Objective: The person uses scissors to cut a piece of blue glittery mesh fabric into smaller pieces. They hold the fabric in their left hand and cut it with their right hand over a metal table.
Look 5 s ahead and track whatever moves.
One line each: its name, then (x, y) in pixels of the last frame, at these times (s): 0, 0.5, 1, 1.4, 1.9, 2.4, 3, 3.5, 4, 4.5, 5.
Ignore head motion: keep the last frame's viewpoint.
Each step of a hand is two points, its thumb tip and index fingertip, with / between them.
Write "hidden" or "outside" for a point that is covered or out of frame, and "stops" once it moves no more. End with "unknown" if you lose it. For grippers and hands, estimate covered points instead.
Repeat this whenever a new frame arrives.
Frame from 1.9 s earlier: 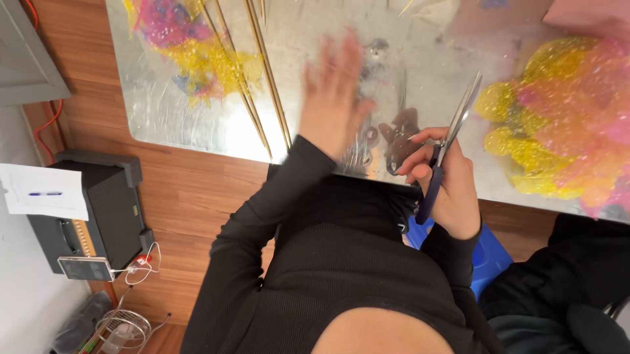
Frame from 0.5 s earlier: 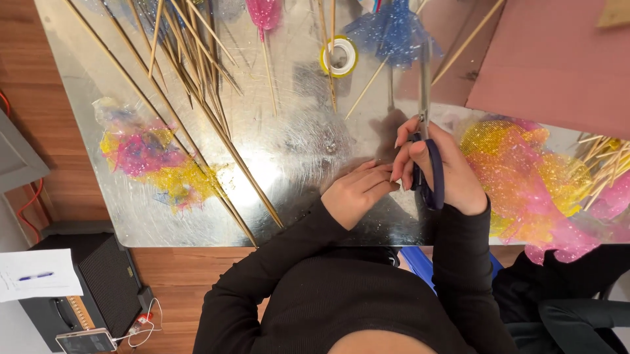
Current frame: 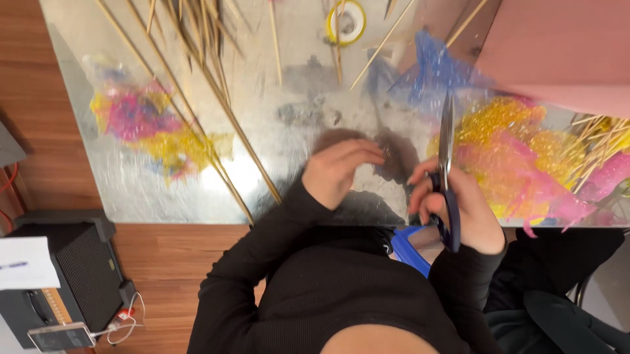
scissors with dark blue handles: (445, 177) (348, 239) (337, 249) (394, 270) (414, 228) (434, 202) (448, 233) (480, 240) (486, 288) outside outside
blue glittery mesh fabric: (436, 77) (289, 177) (291, 191) (332, 217) (366, 234) (386, 210) (376, 235) (383, 267) (374, 296) (409, 263) (386, 218)
left hand: (363, 148)/(384, 161) (183, 181)/(187, 172) (298, 214)/(278, 184) (315, 214)/(310, 213) (349, 233)/(344, 229) (366, 220)/(367, 224) (366, 206)/(362, 203) (378, 349)/(376, 333) (399, 313)/(412, 256) (278, 291)/(320, 223) (255, 231)/(249, 205)
right hand: (427, 203)/(413, 182) (335, 270)/(335, 242) (322, 278)/(325, 248) (367, 327)/(371, 243) (412, 267)/(391, 220) (387, 203)/(414, 200) (387, 271)/(433, 229) (418, 220)/(466, 242) (395, 258)/(459, 279) (540, 236)/(586, 264) (524, 164)/(602, 194)

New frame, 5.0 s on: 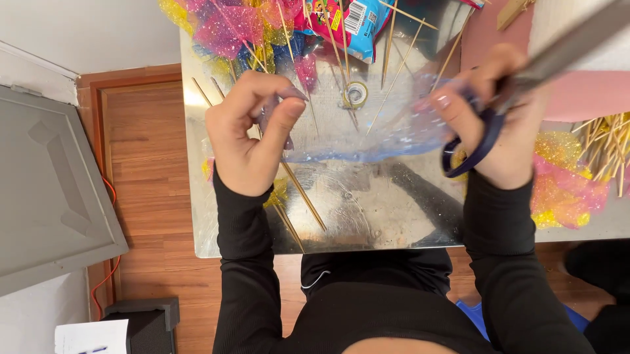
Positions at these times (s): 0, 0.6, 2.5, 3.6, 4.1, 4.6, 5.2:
scissors with dark blue handles: (505, 93) (482, 101) (395, 205) (400, 202) (397, 201) (398, 201) (458, 167)
blue glittery mesh fabric: (364, 128) (382, 156) (272, 134) (257, 153) (275, 144) (266, 150) (290, 128)
left hand: (297, 98)/(295, 103) (328, 75)/(340, 49) (342, 174)/(301, 157) (307, 186)/(245, 155) (328, 182)/(322, 124) (314, 184)/(289, 122) (347, 181)/(317, 131)
right hand: (436, 95)/(484, 98) (404, 110)/(453, 110) (386, 259)/(386, 216) (372, 243)/(391, 213) (391, 248)/(394, 210) (380, 240)/(393, 211) (428, 230)/(423, 173)

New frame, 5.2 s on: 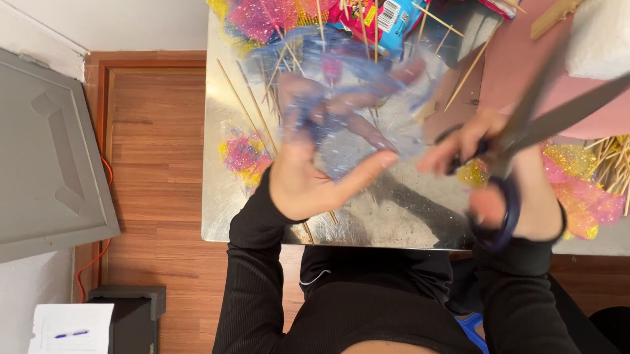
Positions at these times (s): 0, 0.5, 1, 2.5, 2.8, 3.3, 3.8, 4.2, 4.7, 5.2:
scissors with dark blue handles: (504, 152) (570, 136) (495, 172) (453, 170) (451, 162) (451, 159) (448, 162) (444, 166) (442, 167) (440, 163)
blue glittery mesh fabric: (345, 98) (414, 143) (410, 185) (377, 117) (368, 112) (389, 106) (389, 114) (386, 118) (372, 124) (369, 130)
left hand: (393, 158)/(372, 103) (373, 213)/(395, 138) (386, 212)/(446, 114) (388, 113)/(336, 124) (390, 114)/(336, 122) (397, 122)/(353, 117) (417, 139)/(366, 121) (416, 142)/(361, 125) (399, 141)/(354, 131) (400, 142)/(354, 136)
right hand: (470, 212)/(463, 160) (473, 150)/(527, 146) (442, 180)/(473, 177) (411, 207)/(441, 133) (412, 198)/(442, 131) (413, 197)/(440, 127) (405, 196)/(431, 141) (411, 206)/(425, 151) (411, 211)/(413, 154) (424, 220)/(414, 156)

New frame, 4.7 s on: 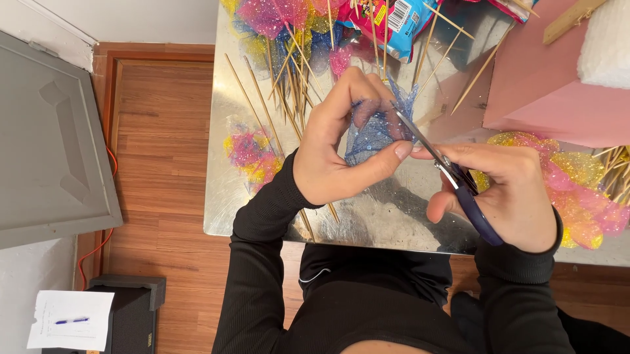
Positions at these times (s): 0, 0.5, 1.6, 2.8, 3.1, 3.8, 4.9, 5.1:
scissors with dark blue handles: (448, 169) (446, 165) (447, 166) (460, 145) (520, 123) (510, 116) outside (613, 120)
blue glittery mesh fabric: (381, 123) (378, 129) (380, 136) (405, 154) (410, 137) (418, 137) (465, 77) (453, 109)
left hand: (407, 141)/(362, 129) (408, 142)/(362, 134) (387, 154)/(361, 135) (407, 160)/(416, 125) (402, 161)/(397, 123) (410, 146)/(415, 141) (412, 83)/(404, 89) (419, 117)/(438, 91)
right hand: (414, 212)/(419, 155) (428, 221)/(420, 157) (413, 204)/(421, 158) (414, 162)/(436, 141) (448, 137)/(479, 124) (443, 143)/(472, 115) (583, 94)/outside (554, 98)/(607, 93)

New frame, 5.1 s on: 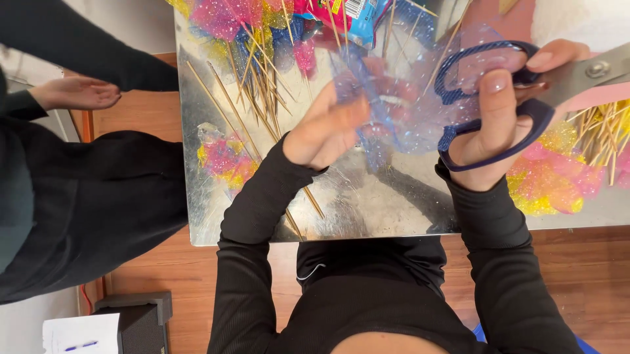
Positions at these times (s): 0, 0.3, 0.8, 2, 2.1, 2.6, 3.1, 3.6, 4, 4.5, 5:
scissors with dark blue handles: (556, 87) (545, 90) (416, 180) (426, 180) (426, 181) (426, 184) (422, 188) (425, 192) (424, 189) (423, 192) (483, 157)
blue glittery mesh fabric: (404, 93) (392, 97) (352, 83) (384, 104) (383, 104) (381, 105) (369, 109) (373, 111) (378, 115) stops
left hand: (371, 106)/(389, 76) (383, 115)/(398, 113) (375, 118)/(359, 71) (414, 148)/(386, 108) (417, 148)/(375, 123) (405, 152)/(381, 113) (387, 157)/(372, 111) (400, 145)/(400, 136) (406, 151)/(381, 136) (398, 156)/(398, 132) (404, 147)/(397, 131)
right hand: (498, 70)/(548, 59) (490, 66)/(533, 61) (413, 215)/(397, 179) (422, 217)/(401, 187) (422, 216)/(401, 187) (420, 212)/(404, 188) (404, 218)/(402, 190) (415, 231)/(402, 189) (418, 224)/(402, 188) (412, 222)/(401, 191) (444, 181)/(448, 158)

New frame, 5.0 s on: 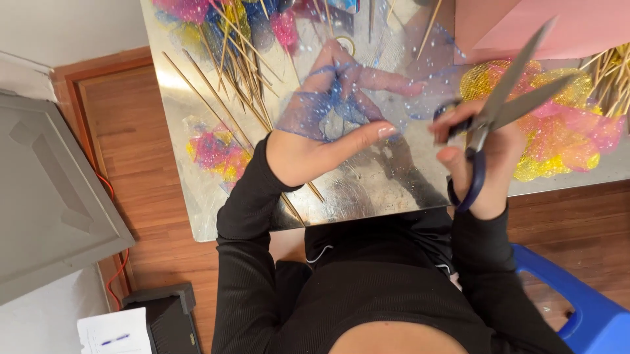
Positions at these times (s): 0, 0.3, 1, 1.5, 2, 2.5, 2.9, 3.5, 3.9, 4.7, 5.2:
scissors with dark blue handles: (482, 123) (512, 79) (454, 61) (448, 96) (428, 98) (411, 99) (401, 102) (405, 99) (409, 103) (415, 108) (418, 110)
blue glittery mesh fabric: (359, 90) (364, 97) (360, 105) (325, 81) (340, 92) (327, 112) (317, 118) (302, 121) (287, 135) (273, 144) (267, 146)
left hand: (390, 123)/(379, 106) (384, 161)/(379, 97) (366, 83)/(366, 76) (316, 56)/(314, 44) (346, 80)/(312, 53) (336, 87)/(300, 50) (329, 90)/(285, 58) (314, 82)/(240, 47) (302, 88)/(223, 75) (298, 102)/(224, 93) (296, 104)/(224, 96)
right hand: (440, 154)/(445, 128) (427, 97)/(457, 79) (401, 105)/(434, 50) (414, 133)/(454, 76) (392, 144)/(431, 85) (386, 152)/(405, 102) (390, 154)/(397, 117) (393, 158)/(394, 113) (399, 163)/(399, 117) (404, 163)/(402, 120) (418, 174)/(405, 115)

